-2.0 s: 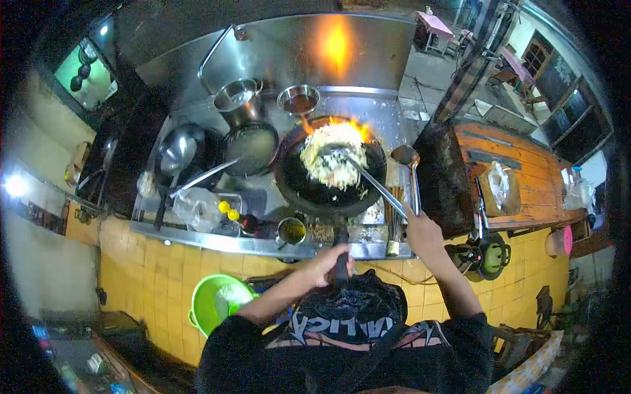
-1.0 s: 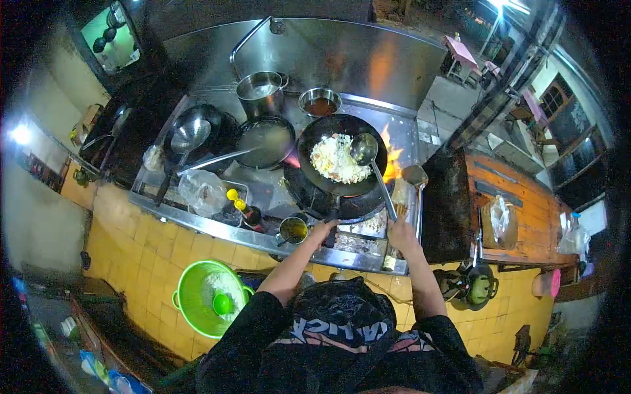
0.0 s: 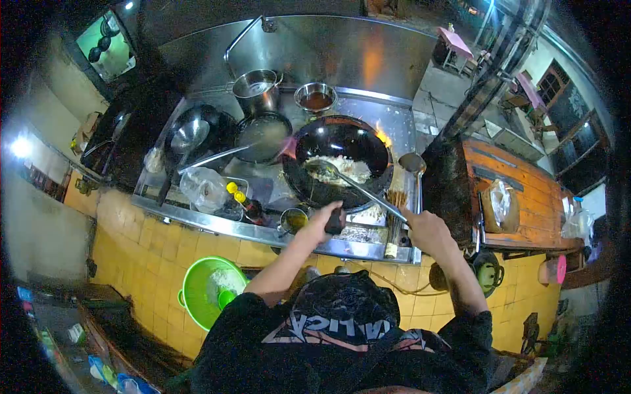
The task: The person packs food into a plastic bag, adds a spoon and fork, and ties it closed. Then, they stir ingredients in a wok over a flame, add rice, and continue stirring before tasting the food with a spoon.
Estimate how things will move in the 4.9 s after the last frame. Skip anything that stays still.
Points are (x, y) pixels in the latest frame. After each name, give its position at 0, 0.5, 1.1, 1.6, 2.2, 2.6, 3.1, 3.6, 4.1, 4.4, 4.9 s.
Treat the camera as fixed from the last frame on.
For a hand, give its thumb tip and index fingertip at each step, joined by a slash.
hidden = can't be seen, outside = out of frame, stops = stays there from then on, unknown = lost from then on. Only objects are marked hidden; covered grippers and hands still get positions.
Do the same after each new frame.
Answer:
black wok with handle: (337, 163) (339, 164) (338, 146) (338, 164) (339, 164) (340, 147) (340, 146) (337, 163) (338, 163) (340, 165) (338, 148)
long steel wok ladle: (360, 189) (371, 179) (360, 154) (351, 187) (367, 175) (352, 166) (350, 156) (352, 187) (366, 191) (375, 176) (377, 169)
left hand: (342, 204)/(341, 212) (354, 235)/(354, 242) (339, 209)/(337, 212) (346, 205)/(345, 212) (350, 237)/(350, 247) (337, 212)/(336, 214) (338, 211)/(337, 214) (353, 209)/(350, 217) (339, 206)/(339, 215) (339, 223)/(337, 229) (332, 213)/(325, 212)
right hand: (413, 226)/(407, 210) (413, 229)/(407, 210) (373, 199)/(377, 197) (406, 224)/(402, 214) (407, 225)/(405, 204) (362, 206)/(371, 209) (355, 199)/(366, 197) (403, 227)/(400, 208) (401, 228)/(399, 219) (404, 235)/(409, 213) (386, 223)/(391, 206)

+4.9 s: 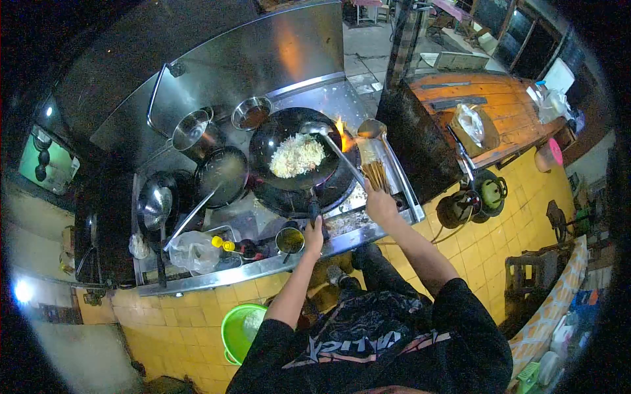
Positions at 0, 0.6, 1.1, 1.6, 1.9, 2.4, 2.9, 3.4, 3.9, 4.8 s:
long steel wok ladle: (340, 155) (338, 186) (497, 197) (546, 269) (537, 316) (525, 352) (514, 365) (510, 374) (505, 382) (497, 386)
left hand: (319, 216)/(313, 218) (331, 292)/(330, 293) (491, 233)/(488, 236) (528, 279)/(528, 274) (527, 311)/(529, 307) (526, 339)/(527, 337) (519, 351)/(519, 348) (517, 359)/(515, 356) (511, 370)/(509, 367) (494, 380)/(492, 379)
right hand: (374, 200)/(371, 182) (355, 212)/(356, 214) (502, 248)/(500, 232) (513, 343)/(513, 346) outside outside outside outside outside outside

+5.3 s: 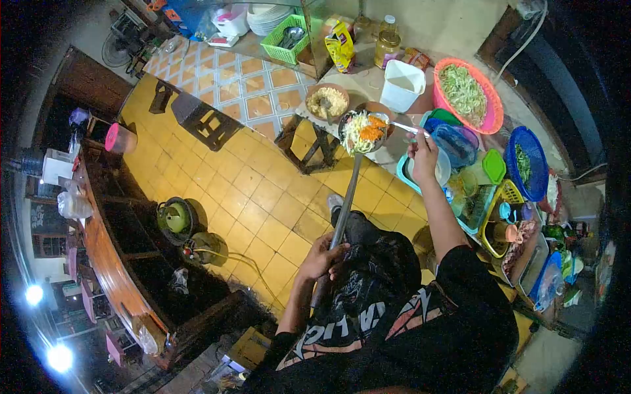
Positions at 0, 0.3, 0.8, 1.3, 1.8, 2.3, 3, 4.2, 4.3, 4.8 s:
long steel wok ladle: (351, 191) (350, 185) (351, 165) (348, 155) (369, 163) (371, 168) (378, 175) (380, 184) (381, 182) (388, 183)
metal chili paste spoon: (396, 125) (397, 118) (407, 106) hidden hidden hidden hidden hidden hidden hidden
small seasoning spoon: hidden hidden hidden (437, 166) (437, 166) (430, 172) (439, 174) (434, 172) (434, 172) (446, 145)
left hand: (346, 247)/(343, 245) (351, 238)/(347, 238) (351, 217)/(346, 221) (342, 213)/(335, 215) (357, 221)/(351, 221) (362, 227)/(355, 227) (363, 234)/(357, 232) (367, 240)/(361, 238) stops
right hand: (421, 131)/(413, 127) (419, 124)/(412, 122) (413, 115)/(409, 115) (466, 180)/(468, 180) (480, 182)/(480, 184) (434, 181)/(433, 181) (446, 179)/(443, 176) (442, 177)/(441, 177) (442, 177)/(440, 176) (459, 158)/(456, 152)

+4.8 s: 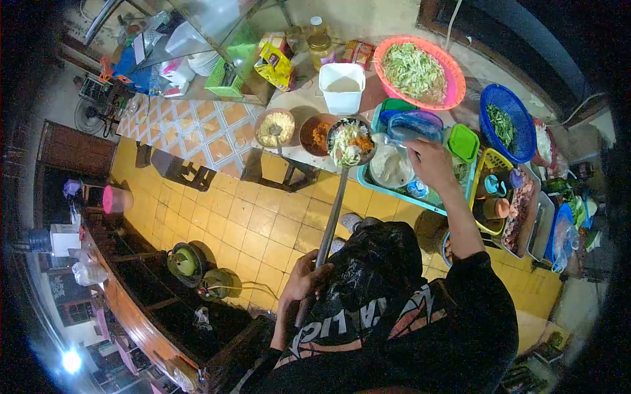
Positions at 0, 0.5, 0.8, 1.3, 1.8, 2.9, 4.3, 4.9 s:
long steel wok ladle: (337, 202) (348, 199) (344, 189) (335, 187) (333, 191) (368, 190) (406, 228) (456, 189)
small seasoning spoon: (391, 143) (394, 134) (394, 164) (388, 167) (389, 169) (401, 172) stops
sauce bottle with orange cap: (497, 208) (497, 208) (497, 208) (497, 208) (497, 208) (501, 211) (489, 186) (499, 210)
left hand: (328, 263)/(324, 259) (335, 263)/(335, 259) (336, 250)/(333, 248) (329, 246)/(325, 248) (328, 252)/(324, 252) (344, 253)/(338, 251) (378, 286)/(381, 277) (431, 257)/(432, 246)
right hand: (411, 152)/(406, 145) (417, 152)/(410, 139) (409, 170)/(407, 168) (400, 174)/(398, 171) (403, 176)/(402, 174) (497, 210)/(511, 213) (479, 201)/(500, 175) (520, 196)/(528, 186)

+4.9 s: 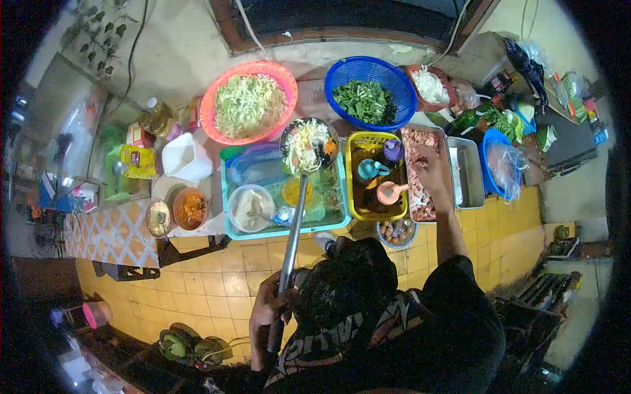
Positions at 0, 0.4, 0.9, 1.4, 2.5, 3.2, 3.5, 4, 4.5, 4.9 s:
long steel wok ladle: (298, 215) (320, 203) (331, 206) (314, 247) outside outside outside outside outside outside
sauce bottle with purple cap: (392, 151) (394, 121) (384, 120) (389, 145) hidden hidden hidden hidden hidden hidden
left hand: (293, 294)/(295, 281) (322, 280)/(317, 265) (336, 278)/(332, 260) (330, 319)/(325, 304) outside outside outside outside outside outside
right hand: (412, 164)/(417, 147) (389, 136)/(392, 106) (379, 132)/(367, 104) (381, 151)/(387, 133) outside outside outside outside outside outside

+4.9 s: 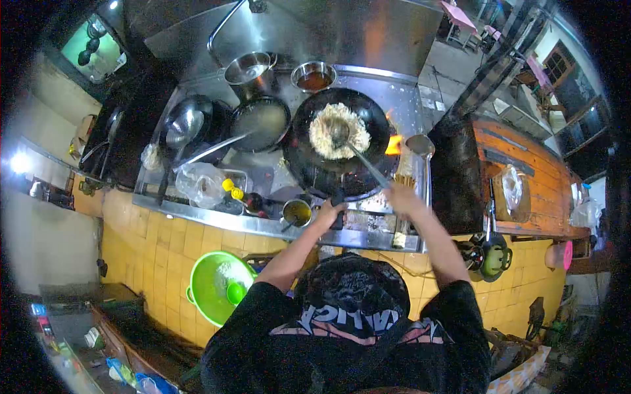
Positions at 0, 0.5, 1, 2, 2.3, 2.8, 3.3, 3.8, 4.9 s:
black wok with handle: (341, 131) (340, 146) (343, 148) (339, 129) (339, 145) (342, 149) (340, 130) (335, 133) (335, 133)
long steel wok ladle: (362, 160) (362, 166) (368, 174) (371, 143) (360, 167) (379, 168) (366, 152) (366, 164) (334, 184)
left hand: (346, 207)/(343, 206) (365, 195)/(365, 204) (350, 204)/(351, 213) (347, 200)/(345, 203) (365, 198)/(365, 206) (354, 207)/(354, 217) (352, 201)/(352, 203) (260, 285)/(261, 288) (230, 295)/(221, 286)
right hand: (387, 190)/(390, 190) (415, 207)/(412, 193) (416, 220)/(408, 198) (393, 177)/(399, 173) (421, 205)/(414, 191) (427, 213)/(417, 192) (388, 193)/(392, 190) (389, 201)/(393, 206) (369, 243)/(364, 231)

